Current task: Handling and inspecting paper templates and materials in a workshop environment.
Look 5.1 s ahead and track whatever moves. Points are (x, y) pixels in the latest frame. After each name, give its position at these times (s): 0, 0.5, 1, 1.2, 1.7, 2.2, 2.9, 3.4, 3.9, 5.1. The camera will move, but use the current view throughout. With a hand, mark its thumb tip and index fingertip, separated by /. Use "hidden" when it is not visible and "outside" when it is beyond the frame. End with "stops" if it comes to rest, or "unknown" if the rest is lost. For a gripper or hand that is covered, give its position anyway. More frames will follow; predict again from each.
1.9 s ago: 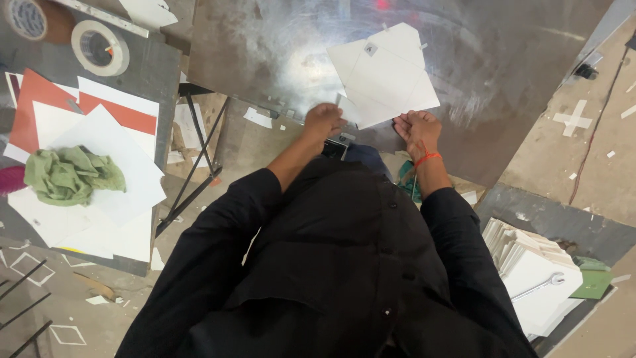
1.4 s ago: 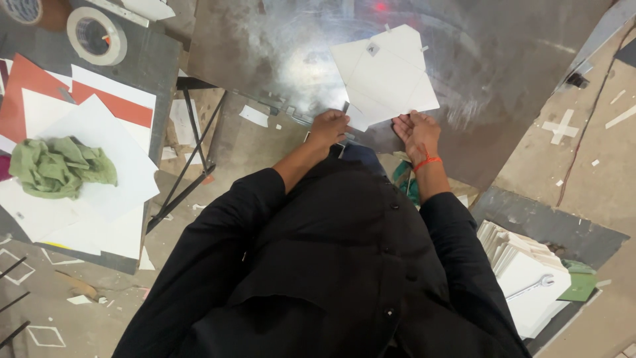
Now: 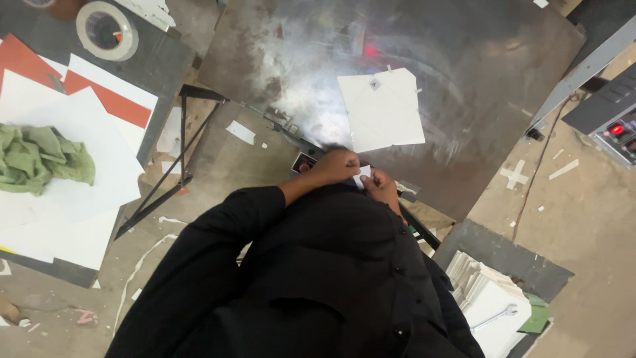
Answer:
small white paper piece: (363, 176) (355, 175) (357, 176) (372, 166) (369, 162) (365, 168) (362, 168) stops
left hand: (358, 171)/(355, 168) (360, 161)/(356, 164) (356, 163)/(339, 165) (344, 155)/(333, 157) (364, 157)/(362, 158) (358, 158)/(356, 159) (351, 163)/(351, 163) stops
right hand: (363, 177)/(362, 174) (360, 181)/(360, 177) (365, 177)/(364, 176) (380, 171)/(378, 168) (378, 164)/(377, 163) (378, 165)/(376, 167) (371, 182)/(365, 185) (378, 189)/(375, 191) (376, 176)/(377, 192) (371, 180)/(369, 185)

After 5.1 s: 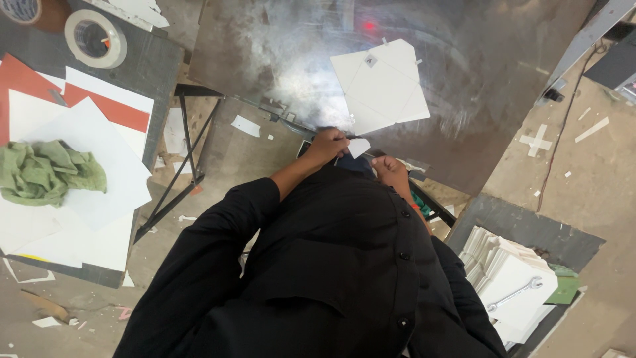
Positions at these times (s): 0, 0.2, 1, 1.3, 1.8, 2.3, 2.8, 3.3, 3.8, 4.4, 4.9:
white die-cut envelope template: (381, 87) (381, 87) (381, 87) (387, 91) (389, 86) (395, 84) (397, 83) (397, 83) (399, 86) (399, 88) (407, 92)
small white paper piece: (359, 147) (358, 147) (357, 146) (343, 113) (347, 106) (349, 105) (351, 103) (328, 80) (329, 60) (351, 63) (354, 72)
left hand: (348, 141)/(347, 143) (348, 141)/(347, 143) (344, 140)/(345, 142) (329, 119)/(330, 118) (335, 115)/(338, 116) (338, 112)/(345, 114) (337, 109)/(341, 112) (318, 93)/(328, 90) (318, 69)/(322, 73) (335, 64)/(334, 65) (348, 62)/(342, 61)
right hand: (374, 160)/(372, 165) (372, 162)/(373, 165) (380, 154)/(379, 155) (385, 129)/(389, 116) (380, 127)/(386, 104) (372, 134)/(387, 106) (370, 136)/(388, 106) (369, 137)/(388, 104) (372, 138)/(389, 96) (370, 140)/(389, 99) (374, 143)/(386, 102)

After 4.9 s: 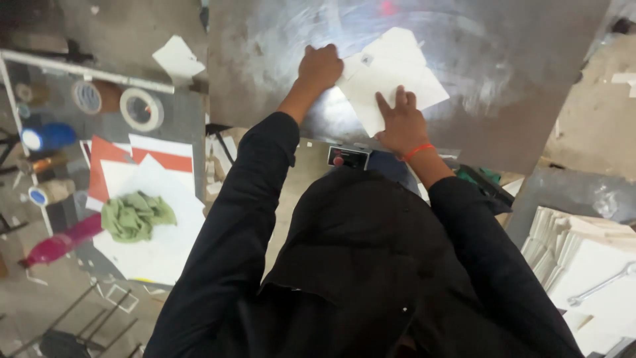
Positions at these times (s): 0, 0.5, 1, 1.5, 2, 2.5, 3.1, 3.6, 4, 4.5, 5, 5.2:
white die-cut envelope template: (390, 80) (395, 74) (393, 78) (387, 86) (409, 110) (409, 112) (391, 83) (388, 75) (391, 69) (392, 68) (392, 63) (391, 62)
small white paper piece: (347, 68) (349, 69) (345, 71) (340, 67) (363, 51) (364, 55) hidden hidden hidden hidden hidden hidden
left hand: (338, 61)/(333, 60) (333, 70)/(333, 70) (331, 76)/(331, 76) (326, 76)/(329, 79) (346, 59)/(350, 64) (346, 59)/(342, 67) (340, 72)/(335, 73) (339, 68)/(333, 67) (337, 61)/(333, 64) (339, 62)/(333, 64) (340, 59)/(334, 61) (338, 56)/(334, 60)
right hand: (377, 137)/(379, 93) (374, 148)/(382, 96) (399, 108)/(423, 81) (412, 105)/(443, 80) (453, 127)/(456, 120) (456, 132)/(456, 126) (443, 90)/(441, 82) (441, 78)/(441, 72) (448, 73)/(449, 67) (448, 71)/(453, 65) (370, 103)/(386, 67) (361, 112)/(377, 67)

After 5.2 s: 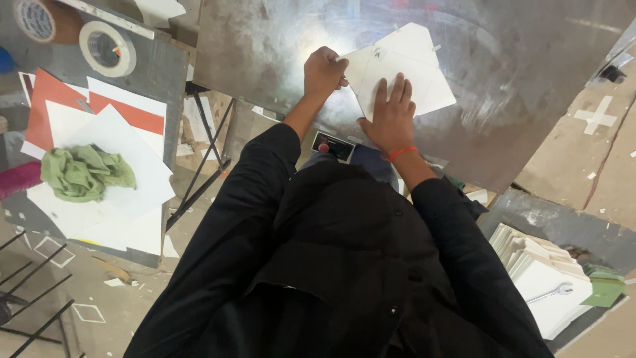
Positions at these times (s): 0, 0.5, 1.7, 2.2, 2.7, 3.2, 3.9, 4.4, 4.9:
white die-cut envelope template: (397, 76) (396, 65) (397, 66) (395, 69) (395, 69) (396, 66) (563, 211) (546, 304) (535, 309)
small white paper piece: hidden hidden hidden hidden hidden (358, 89) (378, 53) (384, 53) (390, 48)
left hand: (346, 60)/(340, 62) (347, 101)/(355, 83) (351, 99)/(362, 69) (327, 67)/(332, 48) (317, 74)/(322, 56) (352, 98)/(357, 72) (356, 91)/(367, 61) (361, 97)/(374, 65) (357, 86)/(382, 53)
right hand: (359, 123)/(384, 81) (375, 103)/(376, 77) (375, 102)/(376, 77) (365, 110)/(376, 78) (362, 113)/(378, 77) (377, 103)/(375, 77) (561, 262)/(557, 270) (517, 314)/(540, 318) (441, 353)/(436, 349)

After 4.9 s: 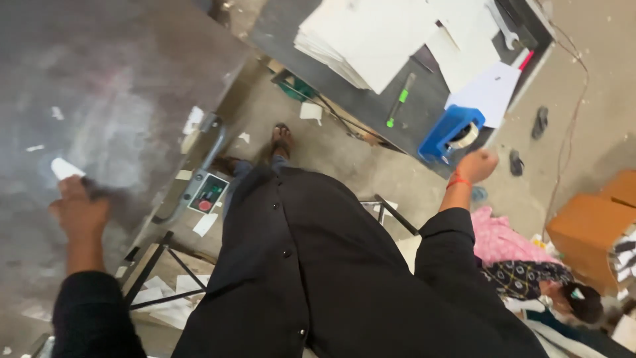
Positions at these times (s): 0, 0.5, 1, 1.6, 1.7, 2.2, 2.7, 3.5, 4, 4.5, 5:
small white paper piece: (66, 169) (72, 157) (67, 156) (79, 143) (80, 137) (42, 163) (18, 164) (13, 166) (35, 152) (69, 167) (40, 226)
left hand: (100, 198)/(72, 174) (100, 190)/(74, 166) (95, 188)/(70, 162) (119, 170)/(101, 153) (121, 164)/(103, 140) (108, 174)/(85, 148) (102, 176)/(80, 151) (98, 176)/(81, 151) (101, 165)/(83, 140) (92, 184)/(66, 158) (264, 208)/(265, 193)
right hand: (473, 150)/(469, 153) (464, 159)/(454, 160) (455, 164)/(455, 165) (419, 169)/(418, 170) (388, 167)/(390, 166) (142, 160)/(133, 150) (109, 146)/(113, 133) (105, 153)/(118, 137) (297, 172)/(304, 171) (369, 161)/(362, 150) (353, 208)/(315, 180)

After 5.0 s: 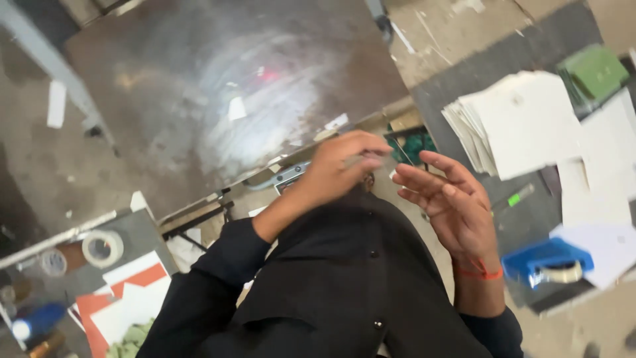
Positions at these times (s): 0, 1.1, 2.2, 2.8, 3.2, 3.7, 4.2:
left hand: (373, 159)/(381, 147) (368, 167)/(371, 160) (369, 167)/(374, 162) (366, 168)/(362, 162) (351, 168)/(354, 160) (359, 168)/(356, 160) (372, 168)/(373, 161)
right hand: (447, 185)/(424, 154) (419, 152)/(387, 133) (434, 153)/(396, 137) (401, 167)/(389, 129) (389, 172)/(376, 131) (410, 161)/(383, 134) (413, 167)/(399, 130)

